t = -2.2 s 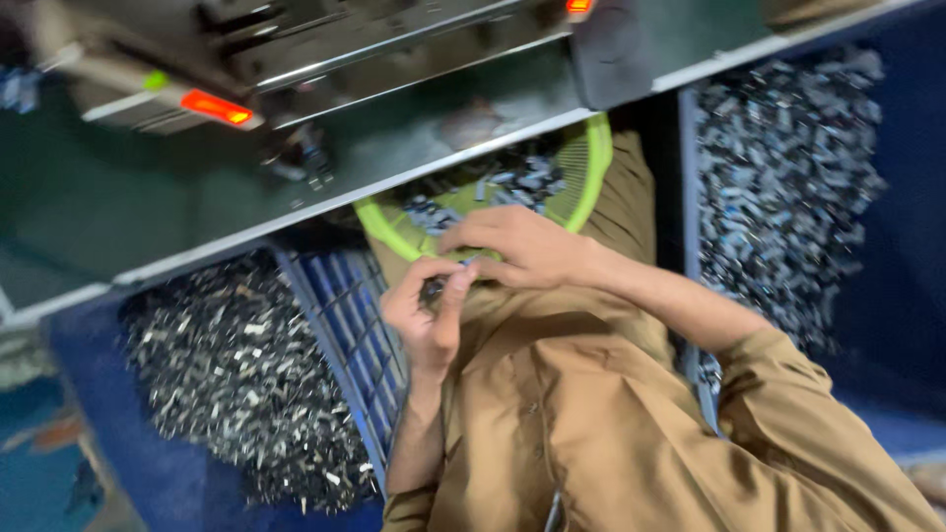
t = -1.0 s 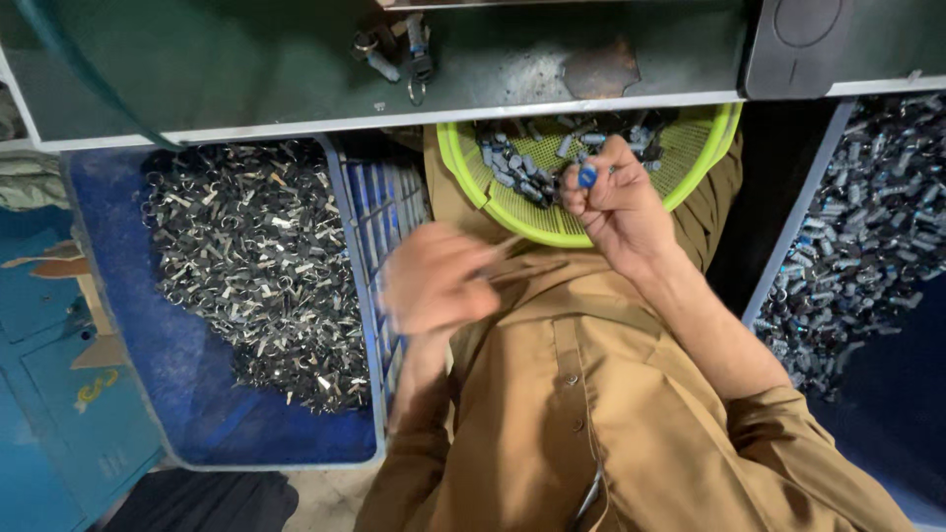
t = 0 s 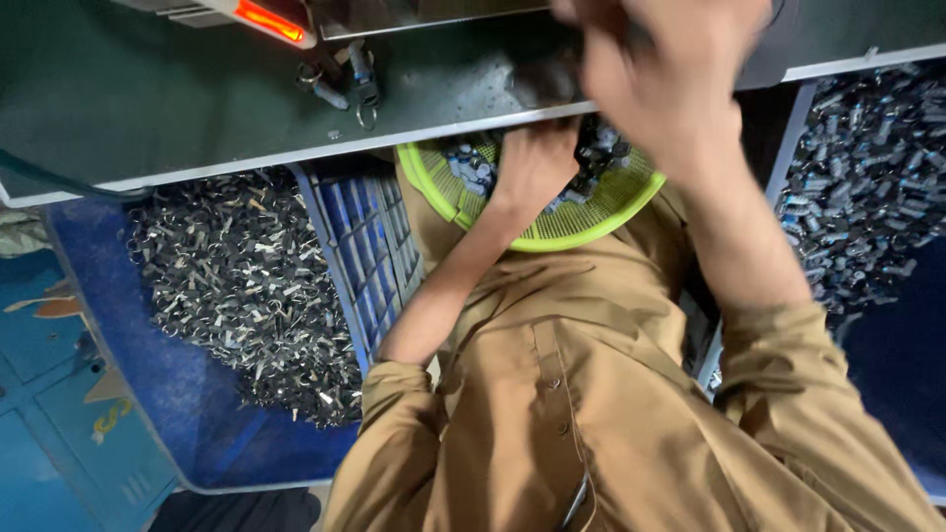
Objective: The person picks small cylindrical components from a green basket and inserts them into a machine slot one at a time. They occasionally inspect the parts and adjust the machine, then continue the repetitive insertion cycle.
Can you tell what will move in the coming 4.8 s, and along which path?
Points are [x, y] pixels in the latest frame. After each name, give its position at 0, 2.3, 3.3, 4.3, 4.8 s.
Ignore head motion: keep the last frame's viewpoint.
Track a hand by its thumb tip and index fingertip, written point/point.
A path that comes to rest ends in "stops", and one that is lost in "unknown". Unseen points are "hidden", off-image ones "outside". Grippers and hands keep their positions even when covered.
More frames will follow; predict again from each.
left hand: [562, 149]/[572, 109] [445, 199]/[473, 208] [477, 259]/[486, 234] [530, 182]/[525, 174] [541, 163]/[535, 149]
right hand: [607, 17]/[606, 19] [600, 28]/outside [551, 173]/[574, 166] unknown

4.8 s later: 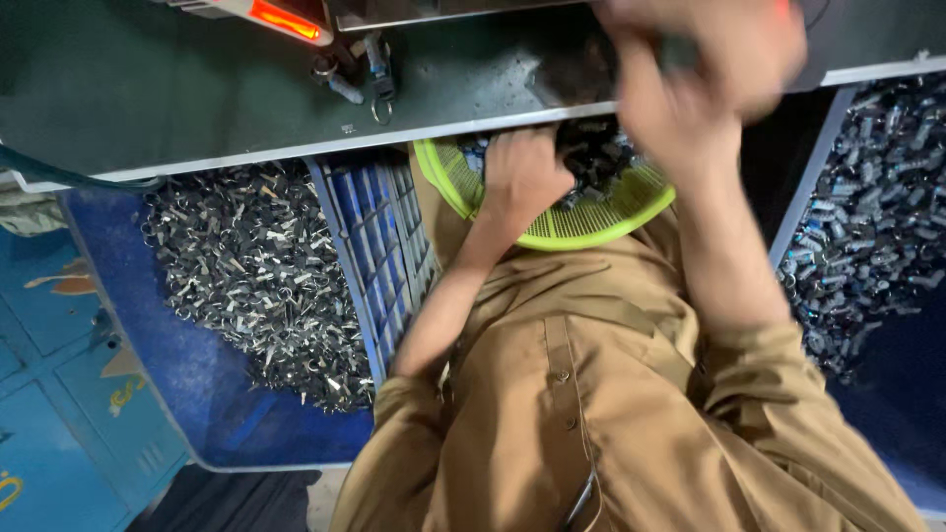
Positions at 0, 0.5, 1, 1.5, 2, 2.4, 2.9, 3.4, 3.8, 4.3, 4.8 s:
grey lock cylinder with blue end: hidden hidden hidden hidden hidden hidden [564, 211] [584, 185] [601, 140] hidden hidden
black-headed key: hidden hidden hidden hidden hidden hidden [571, 250] [533, 211] [499, 251] hidden hidden
left hand: [557, 158]/[551, 144] [548, 194]/[538, 181] [536, 217]/[543, 197] [355, 234]/[424, 227] [577, 162]/[579, 155] [564, 171]/[568, 160] [562, 230]/[563, 220] [567, 211]/[554, 202] [524, 238]/[521, 235] [491, 221]/[515, 237] [503, 209]/[527, 227]
right hand: [639, 44]/[630, 53] [588, 178]/[596, 160] [574, 177]/[604, 159] unknown

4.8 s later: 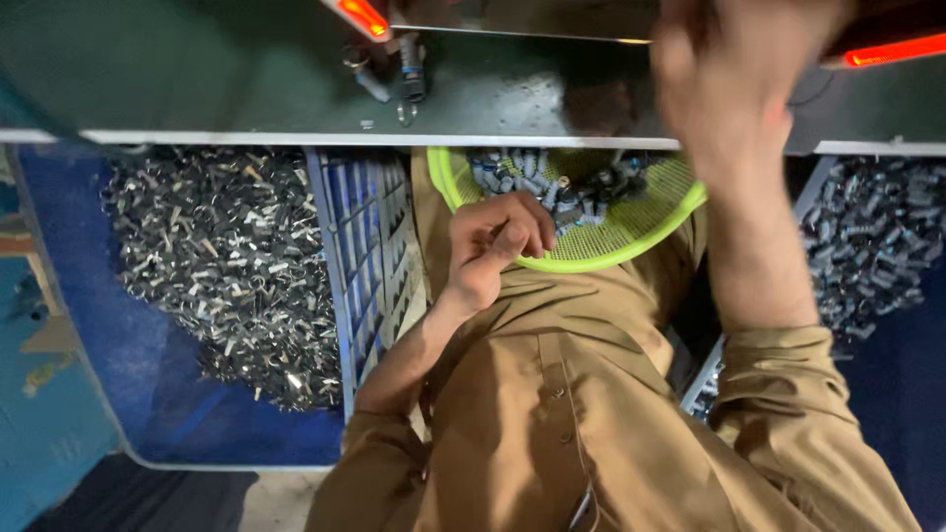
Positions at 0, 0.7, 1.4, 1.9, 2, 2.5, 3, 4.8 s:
left hand: [518, 232]/[533, 250] [574, 229]/[564, 215] [610, 486]/[578, 458] [660, 531]/[626, 498] outside/[643, 514] outside/[739, 524] [611, 510]/[589, 481] [489, 253]/[495, 259]
right hand: [686, 20]/outside [589, 215]/[626, 203] [663, 44]/[700, 43] unknown

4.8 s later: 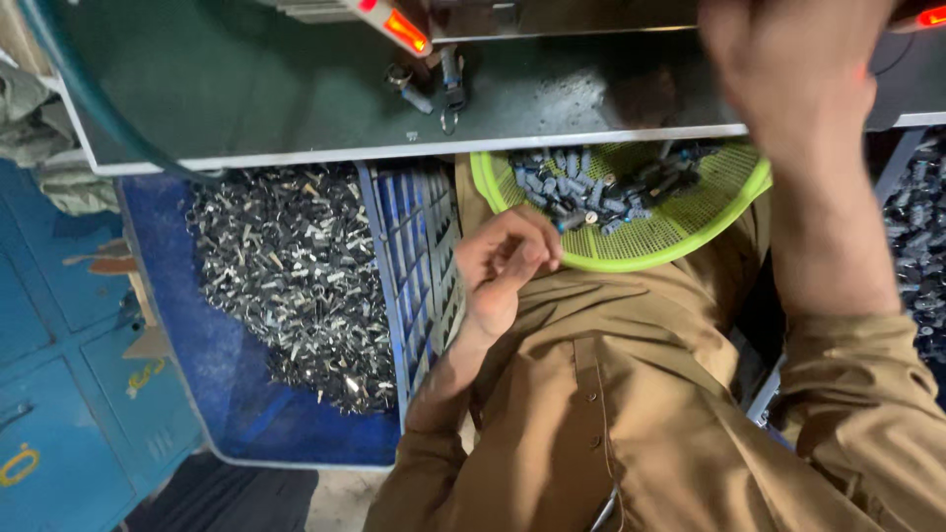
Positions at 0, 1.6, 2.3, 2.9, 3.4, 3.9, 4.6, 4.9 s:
grey lock cylinder with blue end: hidden hidden hidden [622, 211] [654, 175] hidden hidden hidden
black-headed key: hidden hidden hidden [584, 221] [558, 250] [511, 251] hidden hidden
left hand: [531, 252]/[539, 258] [551, 209]/[550, 195] [588, 150]/[598, 134] [600, 229]/[591, 213] [555, 252]/[562, 241] [532, 253]/[536, 258] [574, 239]/[584, 220] [501, 293]/[475, 269]

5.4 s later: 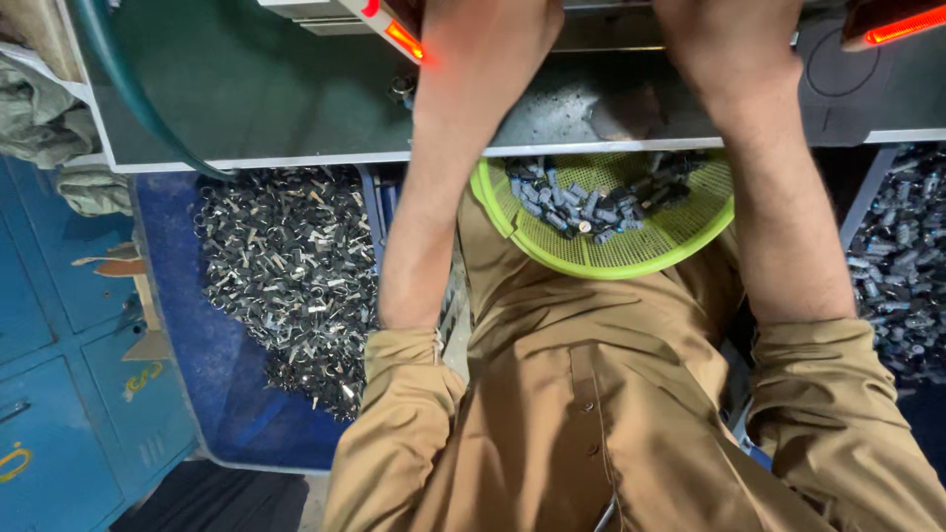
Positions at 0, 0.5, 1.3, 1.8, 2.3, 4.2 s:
grey lock cylinder with blue end: hidden hidden [594, 230] [670, 168] hidden hidden

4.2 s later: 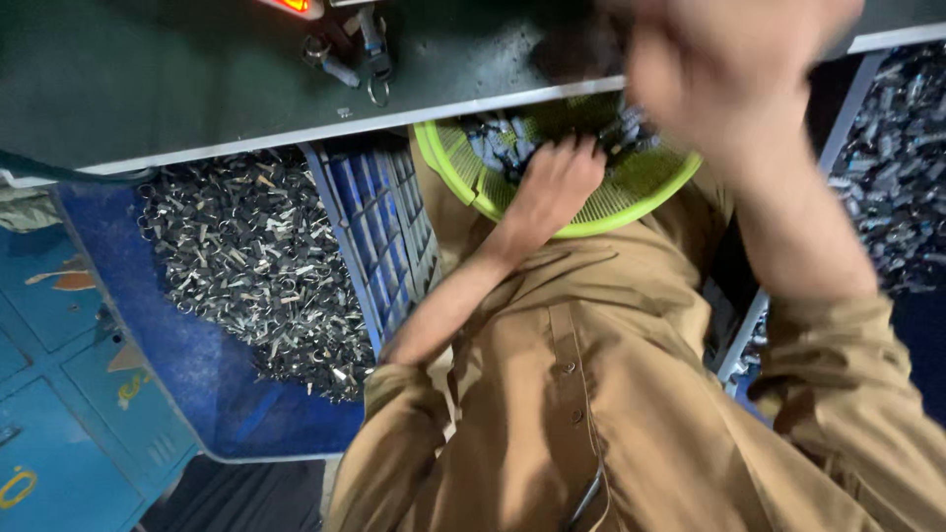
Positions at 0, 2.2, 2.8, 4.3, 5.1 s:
left hand: [586, 164]/[592, 148] [496, 222]/[535, 213] [540, 175]/[518, 150] [515, 110]/[516, 92] [552, 198]/[520, 163]
right hand: [669, 27]/[631, 22] [662, 37]/outside [582, 167]/[575, 158] unknown

